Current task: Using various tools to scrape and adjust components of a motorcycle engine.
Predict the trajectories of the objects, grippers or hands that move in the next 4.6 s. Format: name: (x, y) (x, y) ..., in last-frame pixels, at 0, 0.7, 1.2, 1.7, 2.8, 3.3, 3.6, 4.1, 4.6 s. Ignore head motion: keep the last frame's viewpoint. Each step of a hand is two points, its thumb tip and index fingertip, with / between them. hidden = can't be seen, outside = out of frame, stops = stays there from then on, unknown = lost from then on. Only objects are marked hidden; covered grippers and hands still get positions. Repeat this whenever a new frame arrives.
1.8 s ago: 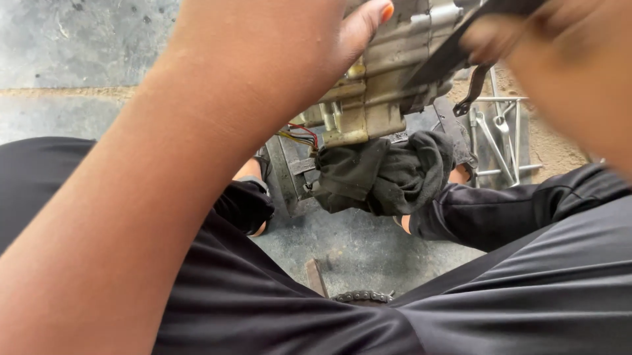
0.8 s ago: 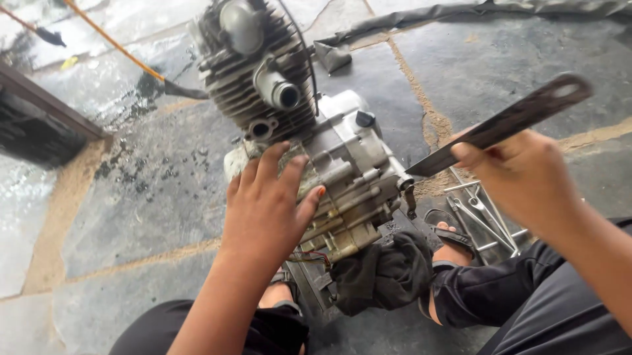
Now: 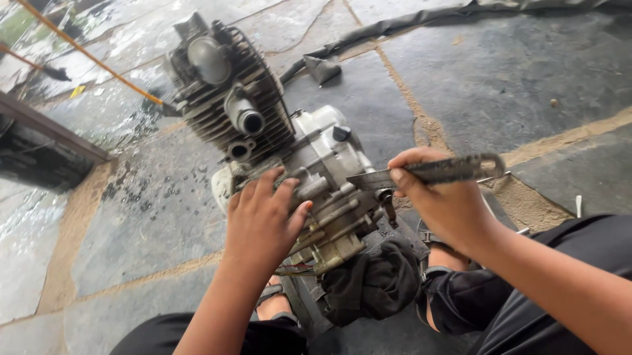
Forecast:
flat metal scraper blade: (430, 173) (415, 143) (365, 258) (353, 208) (349, 269) (332, 256) (337, 232) (343, 181) (348, 132)
left hand: (306, 207)/(291, 180) (302, 210)/(284, 183) (299, 208)/(278, 181) (293, 210)/(272, 182) (287, 210)/(262, 179) (287, 210)/(264, 180) (286, 211)/(269, 184) (300, 211)/(285, 185) (306, 210)/(287, 183)
right hand: (394, 175)/(393, 172) (382, 156)/(379, 156) (349, 241)/(341, 224) (336, 198)/(330, 190) (337, 254)/(325, 235) (338, 255)/(322, 235) (336, 246)/(327, 234) (348, 190)/(345, 180) (329, 141)/(337, 139)

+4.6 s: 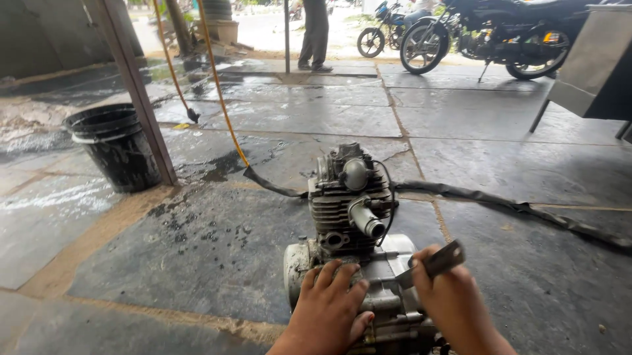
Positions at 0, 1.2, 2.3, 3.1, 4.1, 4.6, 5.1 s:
flat metal scraper blade: (433, 264) (440, 229) (469, 311) (428, 349) outside outside outside
left hand: (370, 317)/(362, 283) (330, 344)/(319, 311) (340, 334)/(333, 299) (357, 339)/(349, 302) (358, 341)/(349, 305) (362, 345)/(356, 307) (329, 323)/(342, 299)
right hand: (414, 264)/(418, 265) (425, 231)/(427, 244) (433, 303)/(440, 299) (430, 350)/(424, 339) outside outside outside

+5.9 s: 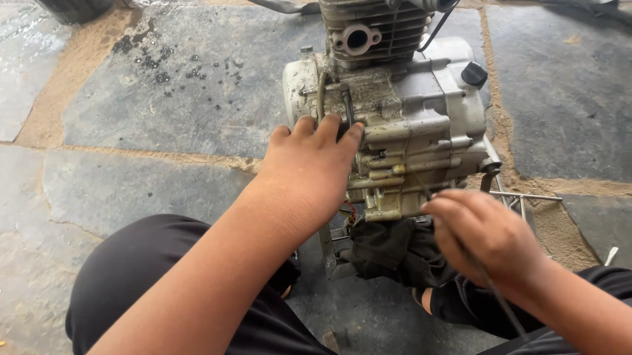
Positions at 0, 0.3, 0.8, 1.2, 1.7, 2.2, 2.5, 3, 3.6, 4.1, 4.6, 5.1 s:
flat metal scraper blade: (474, 261) (445, 259) (480, 208) (456, 192) (454, 207) (451, 216) (455, 210) (467, 241) (351, 258) (361, 250) (372, 241) (371, 220)
left hand: (326, 176)/(356, 118) (349, 175)/(353, 118) (359, 188)/(358, 119) (349, 190)/(357, 134) (353, 197)/(365, 140) (352, 194)/(368, 141) (356, 193)/(367, 140) (356, 201)/(368, 128) (338, 208)/(348, 155) (337, 251)/(305, 237) (363, 240)/(354, 245) (363, 223)/(351, 243)
right hand: (438, 220)/(433, 209) (410, 224)/(403, 209) (420, 188)/(435, 187) (419, 175)/(424, 181) (411, 190)/(431, 185) (405, 187)/(422, 197) (401, 185)/(412, 188) (413, 208)/(414, 194) (381, 224)/(384, 216) (365, 212)/(363, 206) (397, 222)/(386, 197) (382, 230)/(378, 194)

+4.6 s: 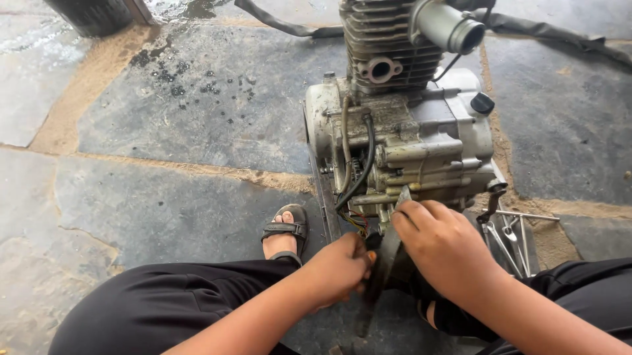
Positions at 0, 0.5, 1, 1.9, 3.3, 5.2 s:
flat metal scraper blade: (386, 256) (384, 237) (365, 219) (361, 219) (391, 246) hidden
left hand: (375, 256)/(365, 261) (376, 240)/(363, 259) (361, 235)/(341, 233) (345, 249)/(342, 236) (402, 249)/(396, 259) unknown
right hand: (409, 239)/(399, 215) (396, 246)/(392, 212) (385, 216)/(365, 224) (383, 202)/(364, 211) (404, 209)/(390, 221) (578, 254)/(569, 258)

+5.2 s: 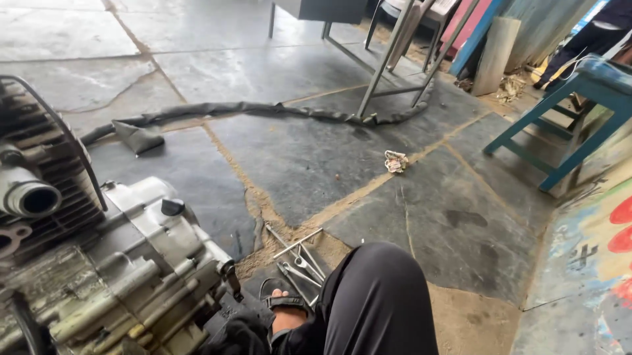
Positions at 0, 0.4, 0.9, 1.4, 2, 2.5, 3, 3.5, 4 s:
flat metal scraper blade: hidden hidden (196, 319) (260, 259) (248, 276) (243, 282) (247, 274) (240, 266) (239, 272)
right hand: (331, 276)/(330, 281) (243, 337)/(249, 336) (206, 336)/(212, 321) (212, 286)/(207, 277) (197, 291)/(197, 281) (199, 291)/(206, 291) (202, 291)/(202, 288) (196, 291)/(200, 287) (174, 284)/(175, 273)

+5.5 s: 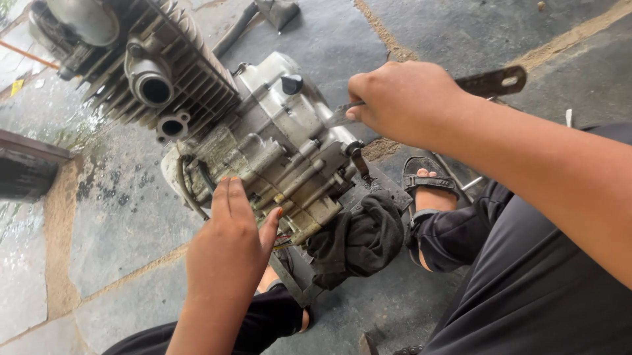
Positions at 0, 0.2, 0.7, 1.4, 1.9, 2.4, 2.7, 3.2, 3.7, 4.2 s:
flat metal scraper blade: (434, 96) (431, 101) (417, 144) (428, 152) (435, 118) (439, 164) (416, 138) (364, 225) (365, 209) (374, 221)
left hand: (278, 212)/(233, 182) (281, 211)/(235, 180) (282, 207)/(233, 178) (282, 208)/(235, 177) (282, 212)/(235, 172) (283, 212)/(238, 172) (284, 221)/(237, 171) (281, 223)/(236, 174) (308, 297)/(282, 251) (340, 290)/(312, 278)
right hand: (349, 117)/(363, 103) (347, 128)/(367, 114) (341, 152)/(357, 148) (395, 160)/(381, 148) (380, 152)/(362, 143) (389, 176)/(389, 166) (397, 156)/(405, 145) (360, 181)/(359, 190) (362, 155)/(351, 170) (380, 170)/(373, 183)

